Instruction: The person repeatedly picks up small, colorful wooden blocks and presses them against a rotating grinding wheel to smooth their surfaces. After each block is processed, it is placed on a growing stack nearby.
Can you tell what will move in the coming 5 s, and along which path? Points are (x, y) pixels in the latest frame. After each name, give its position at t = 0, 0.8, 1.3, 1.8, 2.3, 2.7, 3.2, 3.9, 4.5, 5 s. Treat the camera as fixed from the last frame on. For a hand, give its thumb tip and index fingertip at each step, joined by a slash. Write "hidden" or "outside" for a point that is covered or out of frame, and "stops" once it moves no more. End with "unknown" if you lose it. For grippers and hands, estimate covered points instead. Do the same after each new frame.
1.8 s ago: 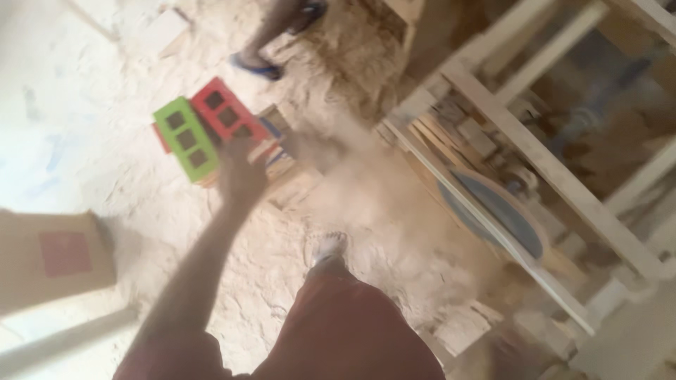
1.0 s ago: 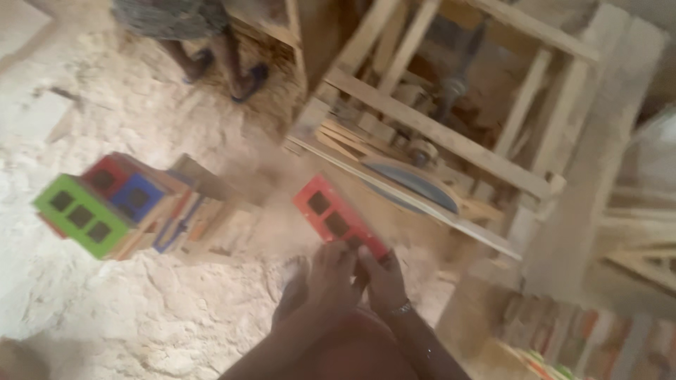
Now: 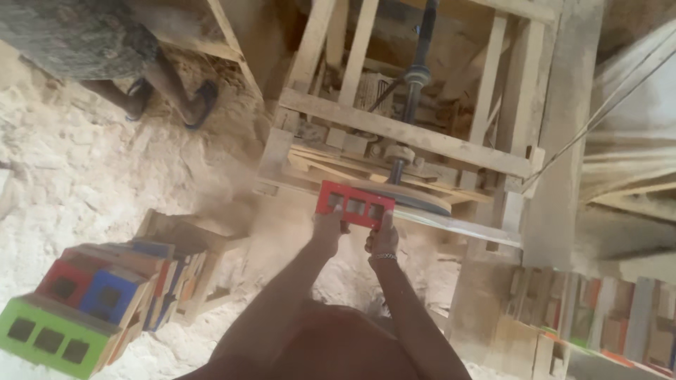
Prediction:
red block with three square holes: (356, 207) (446, 218) (393, 291) (357, 226) (398, 232) (433, 236) (364, 255) (359, 205) (448, 224) (403, 292)
left hand: (342, 208)/(342, 208) (437, 225)/(431, 222) (382, 283)/(381, 271) (350, 219)/(349, 230) (388, 223)/(387, 230) (424, 227)/(420, 232) (352, 255)/(351, 241) (351, 207)/(344, 202) (442, 226)/(434, 218) (400, 283)/(402, 267)
right hand: (392, 211)/(379, 227) (488, 225)/(469, 237) (410, 273)/(410, 269) (357, 228)/(362, 224) (396, 230)/(400, 229) (417, 246)/(433, 227) (416, 257)/(407, 252) (398, 208)/(384, 224) (487, 227)/(470, 239) (422, 273)/(421, 270)

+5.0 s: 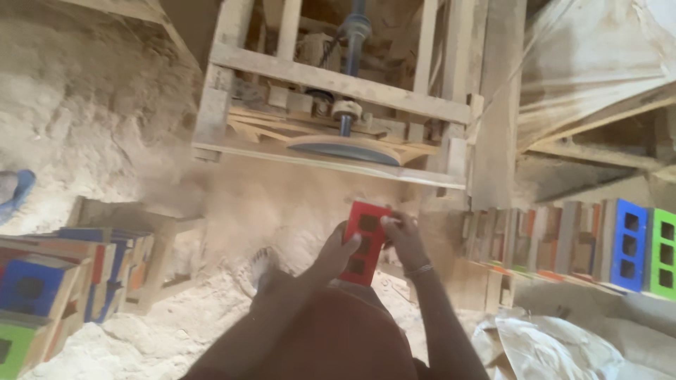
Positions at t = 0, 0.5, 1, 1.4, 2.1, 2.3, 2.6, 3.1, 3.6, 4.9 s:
red block with three square holes: (362, 244) (323, 185) (358, 194) (390, 196) (372, 228) (364, 207) (350, 170) (361, 164) (408, 174) (353, 199)
left hand: (359, 234)/(361, 221) (318, 175)/(317, 186) (350, 183)/(348, 192) (381, 187)/(378, 194) (373, 234)/(375, 229) (346, 208)/(355, 204) (333, 173)/(342, 172) (348, 167)/(351, 171) (401, 176)/(400, 175) (328, 206)/(333, 207)
right hand: (379, 223)/(379, 223) (339, 178)/(327, 186) (355, 202)/(364, 194) (380, 208)/(395, 193) (384, 245)/(395, 228) (394, 225)/(400, 215) (380, 178)/(366, 174) (384, 172)/(376, 174) (431, 182)/(422, 185) (389, 202)/(374, 201)

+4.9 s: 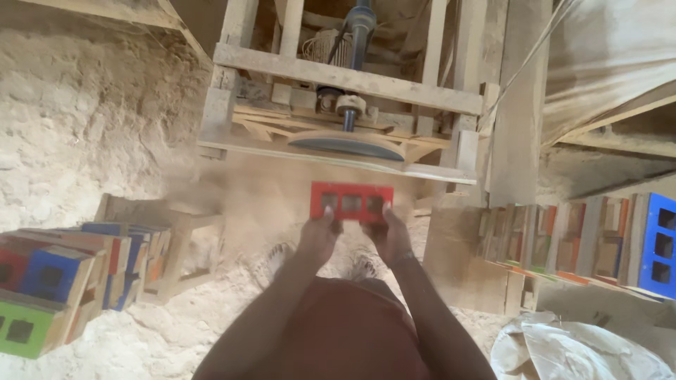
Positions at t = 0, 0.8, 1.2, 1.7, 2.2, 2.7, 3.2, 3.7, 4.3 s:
red block with three square holes: (352, 203) (394, 180) (474, 239) (602, 309) outside outside hidden hidden hidden
green block with three square holes: (11, 326) (11, 326) (11, 326) (11, 326) (11, 326) (11, 326) (11, 326) outside (312, 261)
left hand: (327, 210)/(333, 211) (380, 185)/(383, 184) (437, 237)/(442, 229) (539, 284)/(535, 269) (426, 266)/(423, 261) (294, 279)/(289, 279) (157, 264)/(132, 261) (109, 333)/(99, 321) (325, 282)/(298, 264)
right hand: (387, 205)/(372, 204) (429, 185)/(415, 199) (514, 270)/(492, 256) (550, 324)/(605, 299) outside outside (393, 254)/(397, 243) (366, 246)/(367, 243) (351, 262)/(346, 246)

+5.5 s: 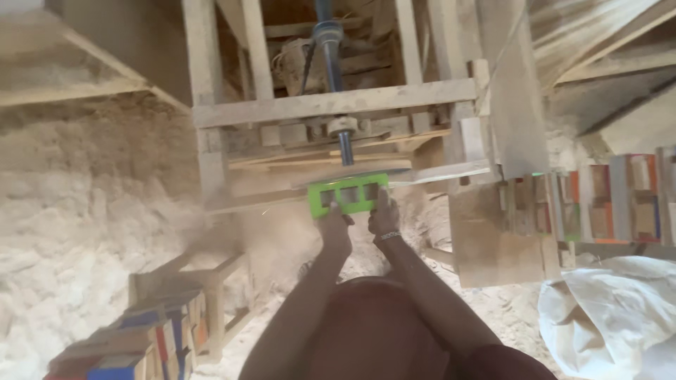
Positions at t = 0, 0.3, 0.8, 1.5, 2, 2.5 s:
green block with three square holes: (349, 194) (398, 186) (409, 207) (347, 197) (434, 184) (412, 259)
left hand: (334, 205)/(331, 200) (383, 193)/(380, 192) (389, 213)/(388, 210) (333, 204)/(330, 197) (408, 196)/(410, 197) (398, 252)/(393, 235)
right hand: (384, 188)/(376, 201) (432, 178)/(424, 195) (441, 194)/(432, 210) (378, 191)/(373, 198) (463, 183)/(454, 188) (419, 240)/(421, 225)

